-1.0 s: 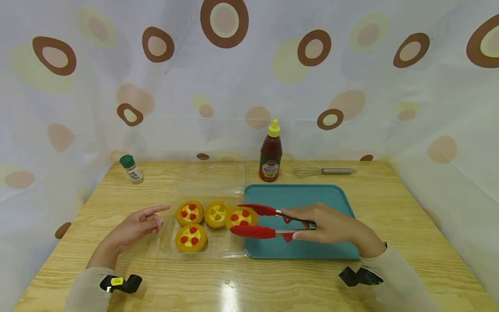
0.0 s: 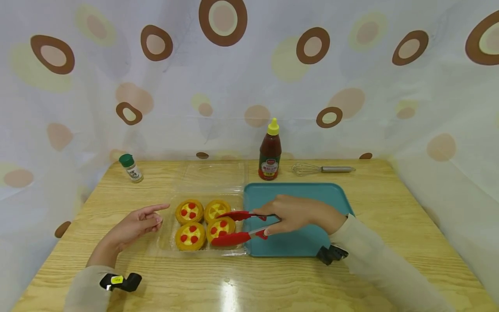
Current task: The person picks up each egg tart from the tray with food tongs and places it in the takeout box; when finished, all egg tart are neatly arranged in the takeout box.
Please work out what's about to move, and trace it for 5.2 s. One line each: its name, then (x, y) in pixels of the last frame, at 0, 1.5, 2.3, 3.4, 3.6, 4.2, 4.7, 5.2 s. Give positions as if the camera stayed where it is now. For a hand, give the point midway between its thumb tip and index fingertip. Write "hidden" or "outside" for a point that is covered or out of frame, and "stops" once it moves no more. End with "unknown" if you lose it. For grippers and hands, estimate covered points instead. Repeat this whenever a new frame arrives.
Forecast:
red-tipped food tongs: (257, 224) (261, 219) (306, 211) (367, 210) (373, 204) (383, 213) stops
right hand: (262, 220) (269, 215) (317, 211) (372, 206) (378, 203) (383, 203) stops

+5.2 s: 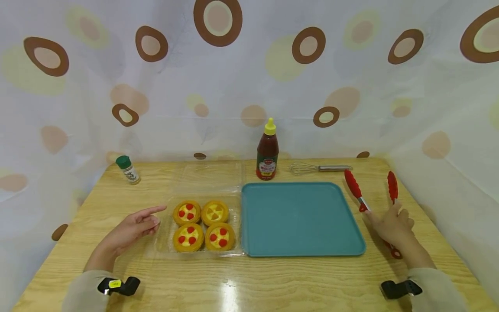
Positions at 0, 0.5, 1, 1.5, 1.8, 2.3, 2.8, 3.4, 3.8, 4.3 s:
left hand: (173, 211) (173, 211) (174, 210) (174, 210) (173, 210) (171, 211) (170, 215) (170, 199) (170, 197) (163, 207)
right hand: (383, 204) (356, 193) (295, 190) (258, 177) (252, 175) (251, 175) (251, 182) (249, 185) (251, 187) (251, 189)

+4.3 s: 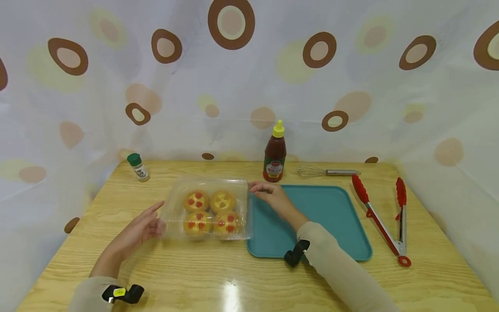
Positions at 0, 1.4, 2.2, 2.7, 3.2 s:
right hand: (258, 190) (256, 213) stops

